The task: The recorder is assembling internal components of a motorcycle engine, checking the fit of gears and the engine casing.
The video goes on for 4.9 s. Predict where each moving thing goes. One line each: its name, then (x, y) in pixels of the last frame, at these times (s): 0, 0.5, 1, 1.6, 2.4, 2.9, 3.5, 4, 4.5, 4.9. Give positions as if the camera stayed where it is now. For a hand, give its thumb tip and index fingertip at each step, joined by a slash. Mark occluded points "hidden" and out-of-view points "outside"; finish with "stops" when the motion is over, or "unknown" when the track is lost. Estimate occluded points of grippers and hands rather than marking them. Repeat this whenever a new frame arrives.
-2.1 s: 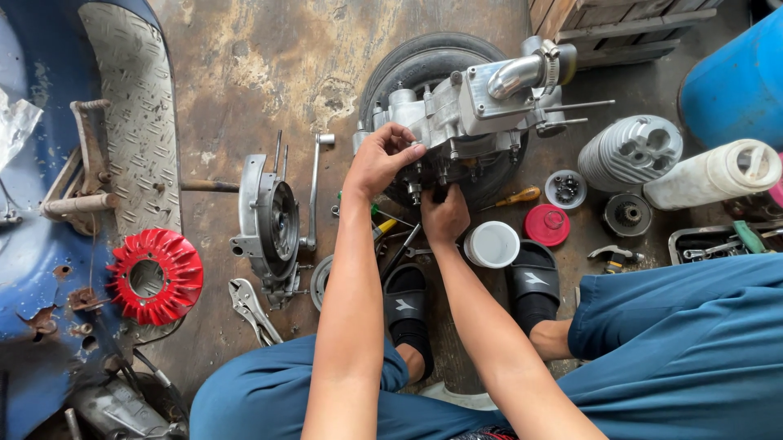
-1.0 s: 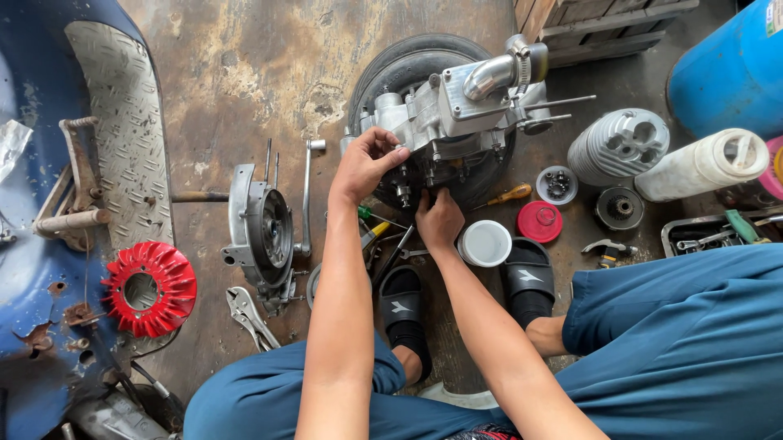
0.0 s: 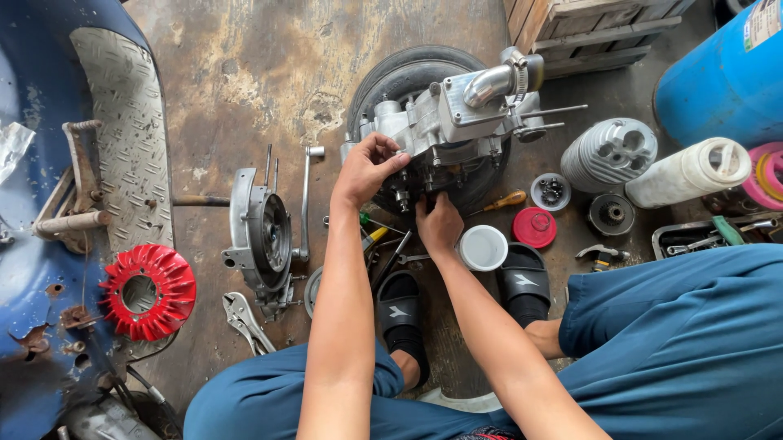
small metal nut: hidden hidden (530, 166) (497, 168) (498, 157) (502, 155) (500, 154) (511, 150) (510, 151) (505, 156)
right hand: (421, 199)/(434, 203) (460, 207)/(463, 195) (533, 169)/(537, 159) (497, 169)/(506, 162) (493, 160)/(504, 156) (497, 155)/(496, 160) (493, 155)/(480, 173) (511, 151)/(483, 174) (508, 152)/(481, 172) (515, 157)/(487, 168)

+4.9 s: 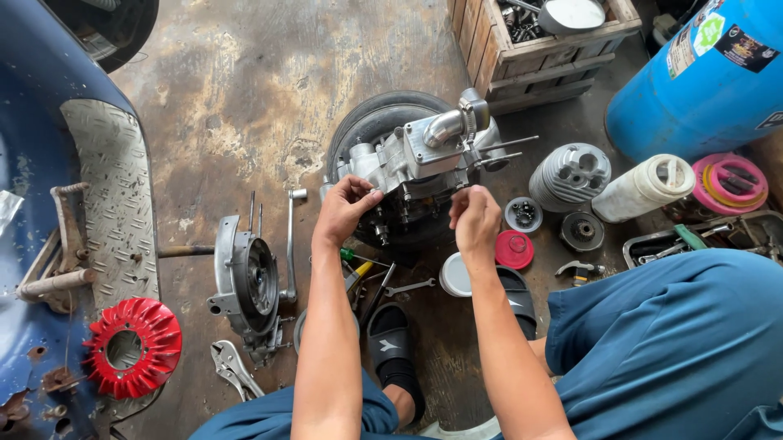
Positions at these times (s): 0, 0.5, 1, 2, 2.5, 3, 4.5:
right hand: (474, 187)/(451, 200) (461, 187)/(443, 205) (466, 185)/(445, 204) (459, 185)/(451, 201) stops

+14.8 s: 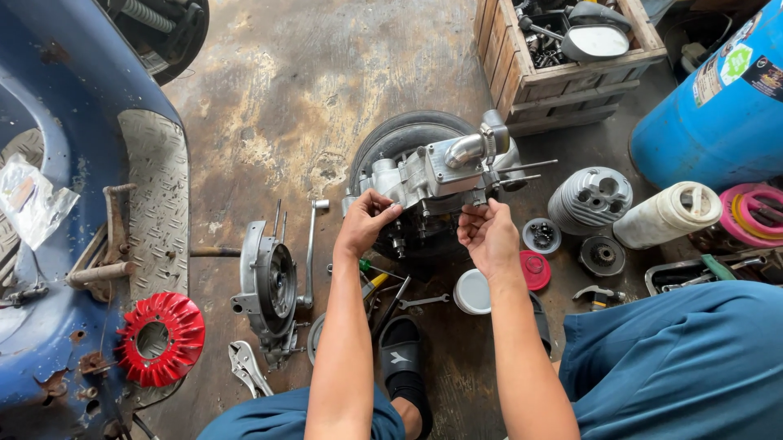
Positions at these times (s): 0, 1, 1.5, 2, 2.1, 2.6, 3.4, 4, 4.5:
right hand: (494, 197)/(468, 205) (496, 196)/(468, 207) (483, 192)/(467, 202) (486, 189)/(467, 202) (484, 193)/(468, 205) (483, 190)/(466, 198) (420, 214)/(432, 212) (419, 209)/(428, 207) (421, 213)/(426, 215)

